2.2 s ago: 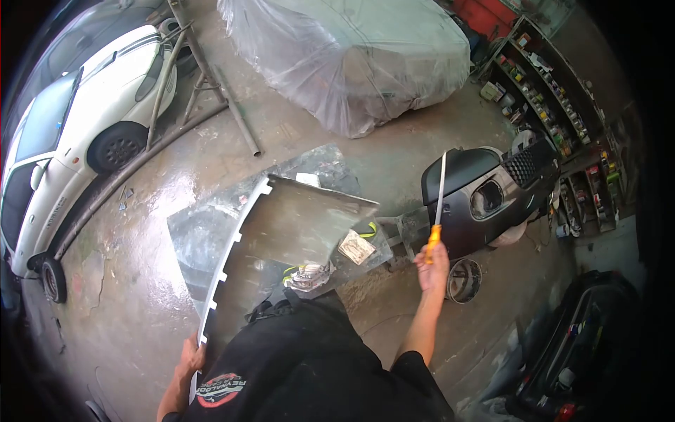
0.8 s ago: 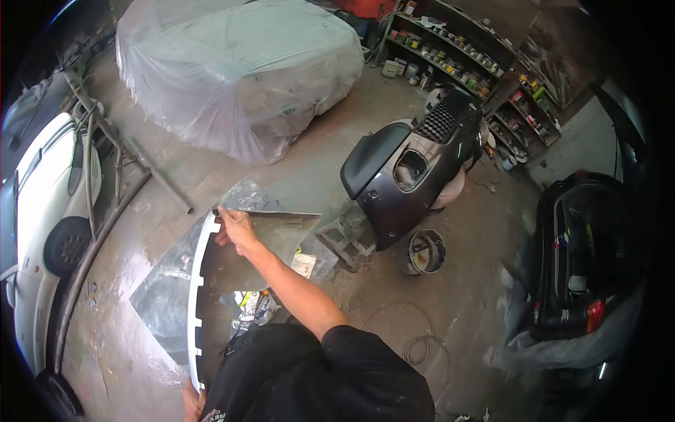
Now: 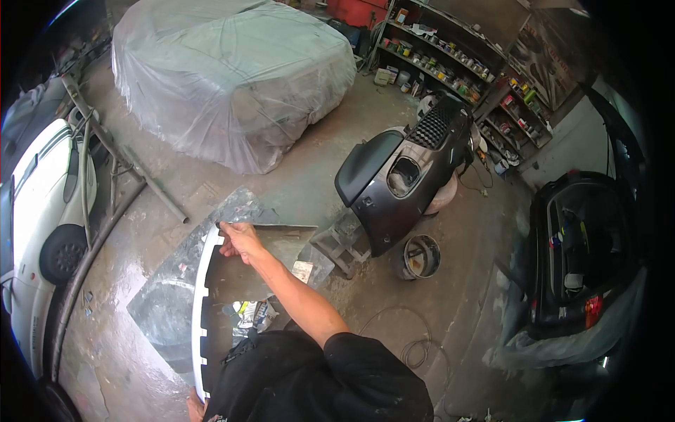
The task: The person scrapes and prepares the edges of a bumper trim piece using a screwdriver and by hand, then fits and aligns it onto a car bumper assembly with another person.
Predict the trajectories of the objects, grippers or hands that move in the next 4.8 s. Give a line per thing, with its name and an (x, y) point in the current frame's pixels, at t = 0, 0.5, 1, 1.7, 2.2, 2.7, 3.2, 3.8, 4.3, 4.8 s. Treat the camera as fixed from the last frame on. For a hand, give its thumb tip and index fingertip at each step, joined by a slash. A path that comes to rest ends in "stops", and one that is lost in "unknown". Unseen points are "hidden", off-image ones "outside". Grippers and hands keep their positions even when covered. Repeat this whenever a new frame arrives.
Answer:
silver bumper trim piece: (217, 290) (214, 291) (209, 299) (208, 291) (201, 300) (199, 294) (200, 287) (198, 293) (186, 300) (174, 304)
right hand: (222, 220)/(221, 234) (217, 221)/(220, 229) (220, 224)/(219, 227) (219, 216)/(219, 219) (224, 209)/(219, 216) (221, 201)/(212, 203) (210, 200)/(205, 206) (235, 207)/(236, 203) (284, 257)/(284, 255) (271, 257)/(271, 261)

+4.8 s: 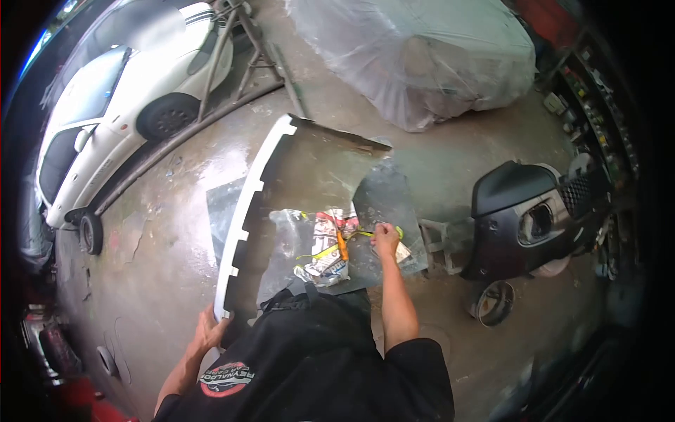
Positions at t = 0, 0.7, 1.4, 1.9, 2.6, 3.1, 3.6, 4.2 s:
silver bumper trim piece: (253, 222) (236, 229) (193, 237) (130, 187) (249, 202) (266, 184) (280, 180) (280, 186)
left hand: (229, 317)/(221, 309) (219, 278)/(220, 283) (177, 262)/(182, 270) (130, 258)/(131, 248) (220, 247)/(210, 236) (243, 222)/(228, 209) (268, 218)/(249, 204) (276, 222)/(253, 210)
right hand: (377, 224)/(375, 227) (393, 319)/(392, 324) (382, 258)/(383, 262) (389, 280)/(391, 286) (397, 305)/(396, 312) (398, 296)/(395, 301) (253, 256)/(258, 238) (250, 251)/(253, 221)

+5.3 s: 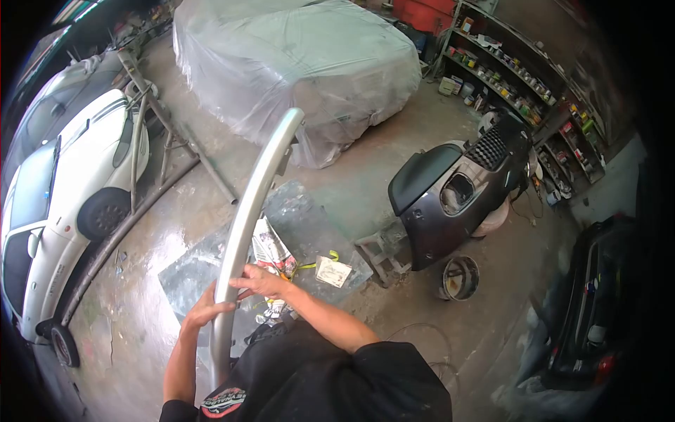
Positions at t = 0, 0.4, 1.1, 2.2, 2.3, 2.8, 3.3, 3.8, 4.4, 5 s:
silver bumper trim piece: (236, 253) (250, 257) (247, 266) (199, 268) (199, 268) (214, 257) (213, 225) (221, 233) (196, 250) (199, 247)
left hand: (232, 309)/(226, 279) (257, 303)/(228, 279) (252, 315)/(221, 286) (189, 344)/(215, 316) (189, 351)/(220, 324) (199, 358)/(212, 338) (203, 328)/(197, 319) (196, 338)/(197, 336) (200, 352)/(202, 345) (202, 354)/(204, 347)
right hand: (232, 281)/(225, 275) (251, 275)/(248, 271) (250, 289)/(244, 284) (323, 235)/(324, 233) (335, 212)/(337, 208) (303, 159)/(302, 158) (301, 154)/(303, 153) (242, 119)/(241, 112) (212, 122)/(211, 114) (204, 120)/(206, 113)

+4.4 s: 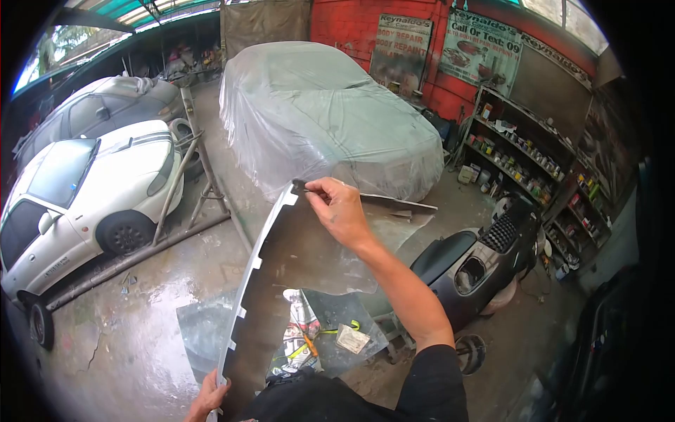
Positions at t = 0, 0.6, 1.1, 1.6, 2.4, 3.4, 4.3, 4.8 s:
silver bumper trim piece: (266, 290) (268, 289) (250, 346) (224, 401) outside outside outside (204, 399)
left hand: (228, 384)/(229, 378) (228, 386)/(229, 381) (239, 395)/(236, 383) outside unknown
right hand: (311, 193)/(311, 186) (306, 190)/(307, 185) (293, 195)/(294, 199) (188, 265)/(186, 263) (72, 391)/(79, 387) (64, 392)/(68, 391) (124, 371)/(119, 366) (182, 313)/(188, 316)

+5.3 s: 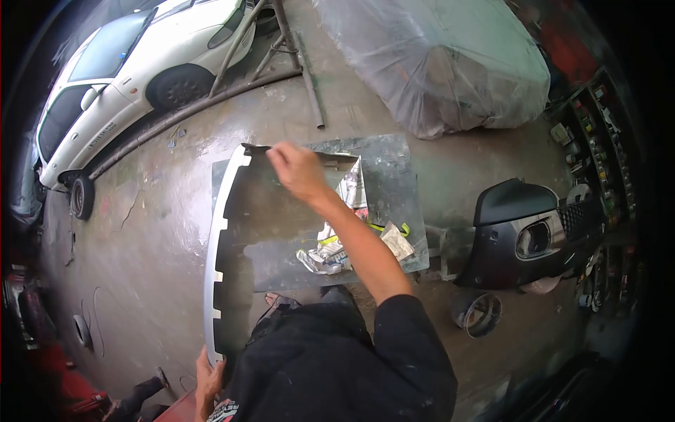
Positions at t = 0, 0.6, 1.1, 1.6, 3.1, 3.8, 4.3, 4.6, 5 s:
silver bumper trim piece: (236, 258) (222, 267) (223, 265) (237, 236) (370, 228) (413, 244) (410, 262) (409, 254) (401, 244)
left hand: (223, 358)/(220, 347) (216, 364)/(215, 353) (219, 354)/(218, 351) (213, 338)/(217, 336) (335, 309)/(332, 306) (410, 324)/(403, 325) (410, 323)/(394, 318) (403, 324)/(398, 322) (387, 317)/(382, 314)
right hand: (274, 151)/(278, 150) (380, 211)/(382, 210) (368, 173)/(368, 174) (512, 200)/(514, 206) (583, 236)/(576, 227) (571, 210)/(564, 203) (571, 204)/(563, 202) (572, 202)/(565, 203) (486, 228)/(485, 224)

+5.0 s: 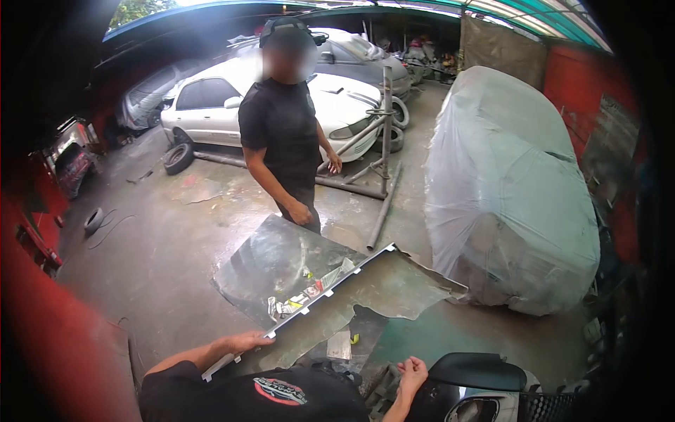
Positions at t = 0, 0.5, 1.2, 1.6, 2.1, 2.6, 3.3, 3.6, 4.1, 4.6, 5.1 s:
silver bumper trim piece: (322, 311) (320, 310) (338, 327) (349, 330) (357, 321) (346, 317) (337, 317) (329, 325) (351, 324) stops
left hand: (273, 341)/(277, 347) (267, 336)/(265, 345) (269, 344)/(263, 348) (272, 346)/(267, 346) (298, 348)/(293, 348) (303, 349)/(297, 350) (278, 334)/(277, 338) (269, 334)/(270, 341) (270, 340)/(263, 340) (266, 345)/(260, 344) (266, 346)/(260, 345)
right hand: (411, 360)/(413, 358) (445, 348)/(446, 345) (482, 363)/(485, 360) (508, 386)/(507, 384) (535, 397)/(533, 394) (538, 391)/(536, 389) (425, 390)/(427, 388) (458, 368)/(460, 365) (478, 354)/(480, 355) (474, 360)/(474, 361) (472, 358)/(472, 360)

